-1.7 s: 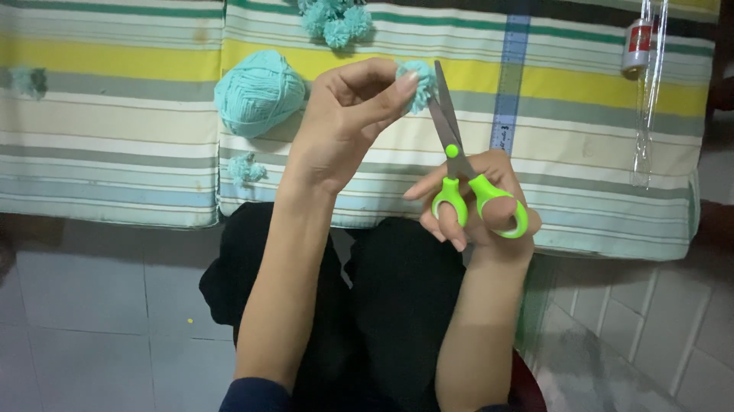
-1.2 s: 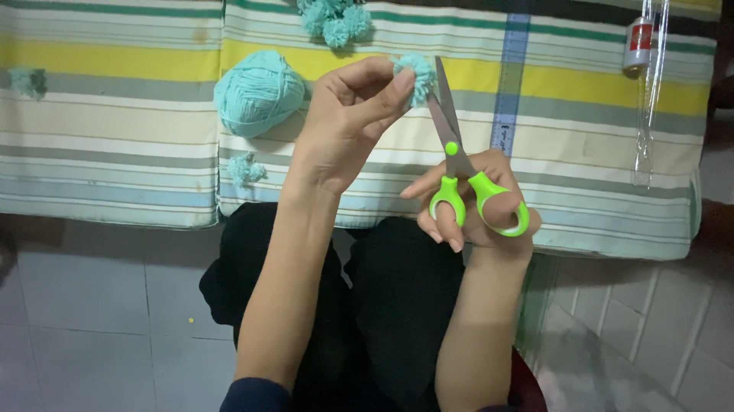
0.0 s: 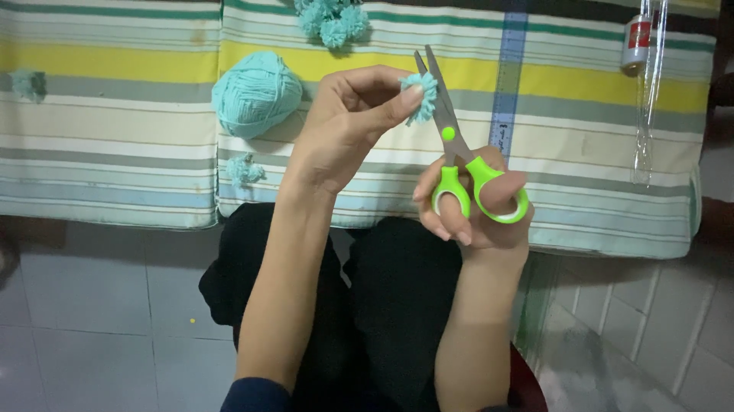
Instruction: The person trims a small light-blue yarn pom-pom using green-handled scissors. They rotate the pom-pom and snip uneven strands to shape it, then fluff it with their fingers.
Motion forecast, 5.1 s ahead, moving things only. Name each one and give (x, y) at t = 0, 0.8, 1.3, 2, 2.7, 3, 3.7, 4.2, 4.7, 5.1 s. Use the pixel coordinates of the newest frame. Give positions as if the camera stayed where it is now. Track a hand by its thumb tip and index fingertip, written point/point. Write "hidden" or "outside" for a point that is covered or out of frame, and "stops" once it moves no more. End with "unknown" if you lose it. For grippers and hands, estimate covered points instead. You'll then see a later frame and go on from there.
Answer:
small light-blue yarn pom-pom: (420, 97) (421, 82) (411, 68) (430, 111) (424, 105) (427, 113) (423, 118) (424, 120) (395, 68) (406, 75)
green-handled scissors: (450, 138) (485, 137) (461, 155) (462, 152) (453, 143) (459, 148) (456, 152) (457, 153) (444, 132) (429, 133)
left hand: (417, 101)/(415, 96) (415, 90)/(426, 67) (408, 86)/(411, 33) (431, 123)/(435, 57) (426, 113)/(429, 56) (427, 122)/(434, 64) (421, 130)/(431, 65) (420, 132)/(430, 68) (398, 79)/(397, 28) (409, 91)/(408, 73)
right hand: (514, 178)/(444, 189) (555, 189)/(438, 184) (534, 201)/(423, 207) (537, 199)/(417, 202) (525, 190)/(422, 203) (545, 187)/(424, 202) (535, 199)/(424, 216) (515, 211)/(421, 209) (430, 174)/(402, 139) (403, 173)/(393, 137)

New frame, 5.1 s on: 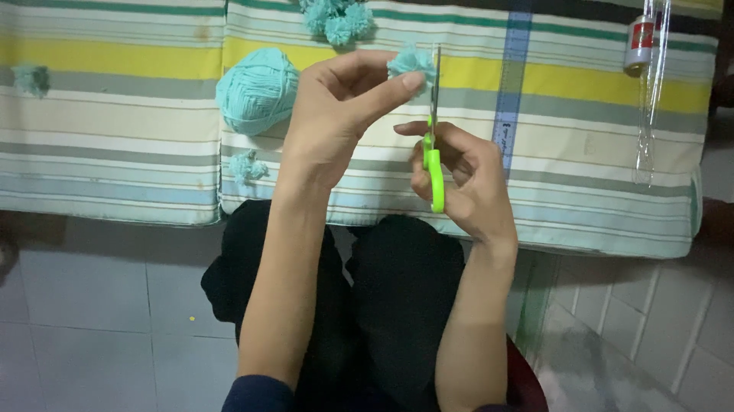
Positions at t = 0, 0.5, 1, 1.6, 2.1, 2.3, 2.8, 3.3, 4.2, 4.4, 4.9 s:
small light-blue yarn pom-pom: (412, 71) (374, 82) (235, 170) (207, 179) (220, 180) (219, 181) (215, 181) (219, 181) (206, 182) (207, 187) (217, 187)
green-handled scissors: (434, 129) (408, 144) (300, 206) (281, 200) (282, 203) (282, 202) (281, 205) (290, 201) (292, 206) (290, 204) (286, 212)
left hand: (415, 88)/(413, 69) (381, 97)/(380, 83) (238, 180)/(229, 179) (212, 190)/(201, 196) (223, 192)/(212, 196) (220, 191)/(211, 192) (217, 189)/(207, 192) (221, 192)/(227, 185) (213, 188)/(221, 184) (211, 193)/(216, 213) (216, 196)/(225, 183)
right hand: (407, 169)/(397, 134) (394, 186)/(377, 151) (296, 249)/(280, 214) (288, 250)/(268, 208) (288, 255)/(266, 213) (291, 256)/(266, 213) (291, 258)/(268, 217) (296, 243)/(273, 219) (305, 255)/(270, 218) (299, 247)/(270, 222) (296, 258)/(266, 223)

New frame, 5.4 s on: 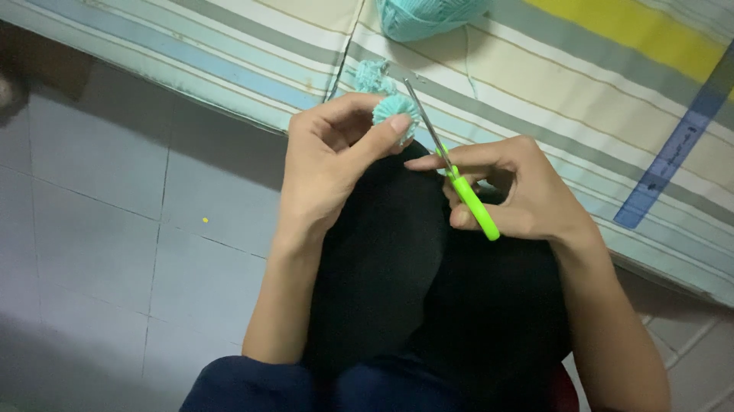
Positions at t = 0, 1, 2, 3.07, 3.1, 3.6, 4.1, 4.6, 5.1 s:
small light-blue yarn pom-pom: (396, 116) (386, 99) (381, 96) (383, 95) (384, 96) (385, 95) (389, 98) (376, 98) (368, 106)
green-handled scissors: (447, 160) (452, 151) (443, 147) (442, 147) (443, 147) (445, 149) (441, 142) (438, 149) (413, 149)
left hand: (402, 120)/(403, 116) (389, 103)/(386, 125) (383, 99)/(386, 115) (384, 96)/(388, 111) (385, 98)/(388, 113) (383, 99)/(394, 98) (389, 97)/(395, 114) (389, 104)/(391, 94) (385, 117)/(388, 107)
right hand: (441, 220)/(412, 170) (449, 205)/(417, 165) (441, 209)/(411, 161) (430, 207)/(406, 154) (433, 208)/(405, 154) (447, 200)/(406, 162) (434, 197)/(407, 154) (420, 207)/(410, 148) (399, 208)/(405, 155)

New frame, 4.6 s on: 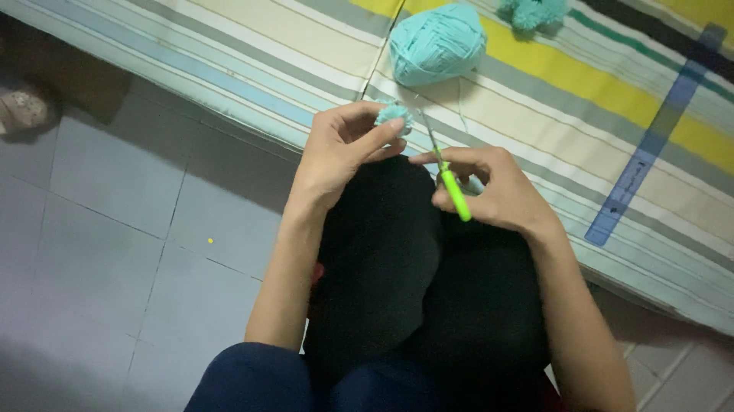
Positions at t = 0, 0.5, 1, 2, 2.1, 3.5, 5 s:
green-handled scissors: (440, 161) (420, 161) (422, 159) (424, 160) (423, 160) (448, 151) (423, 161)
left hand: (404, 124)/(404, 118) (400, 134)/(401, 127) (393, 133)/(393, 129) (401, 130)/(398, 128) (402, 131)/(402, 127) (397, 119)/(396, 108) (389, 128)/(392, 112)
right hand: (426, 205)/(416, 163) (407, 208)/(413, 167) (411, 205)/(414, 159) (418, 203)/(414, 163) (417, 203)/(413, 162) (432, 189)/(416, 151) (408, 204)/(414, 180)

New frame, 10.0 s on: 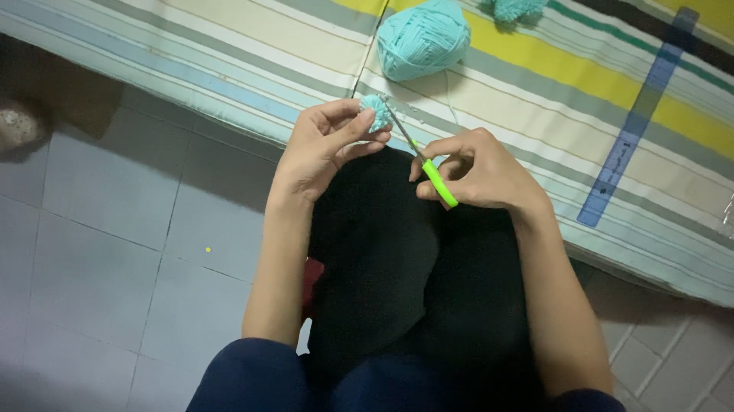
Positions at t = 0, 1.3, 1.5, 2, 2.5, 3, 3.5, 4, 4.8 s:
small light-blue yarn pom-pom: (374, 112) (376, 114) (378, 115) (375, 114) (414, 110) (626, 97) (673, 89) (614, 93) (398, 133)
green-handled scissors: (420, 154) (419, 154) (419, 155) (421, 151) (469, 121) (574, 130) (594, 127) (616, 109) (433, 156)
left hand: (372, 112)/(378, 112) (372, 117)/(377, 118) (375, 116)/(378, 122) (371, 116)/(375, 115) (421, 126)/(411, 89) (630, 112)/(629, 85) (677, 101)/(687, 60) (635, 101)/(644, 55) (409, 139)/(397, 105)
right hand: (410, 198)/(415, 184) (407, 195)/(410, 185) (406, 195)/(410, 186) (410, 194)/(410, 183) (440, 152)/(440, 128) (551, 160)/(576, 149) (575, 145)/(573, 165) (570, 147)/(587, 102) (439, 202)/(427, 150)

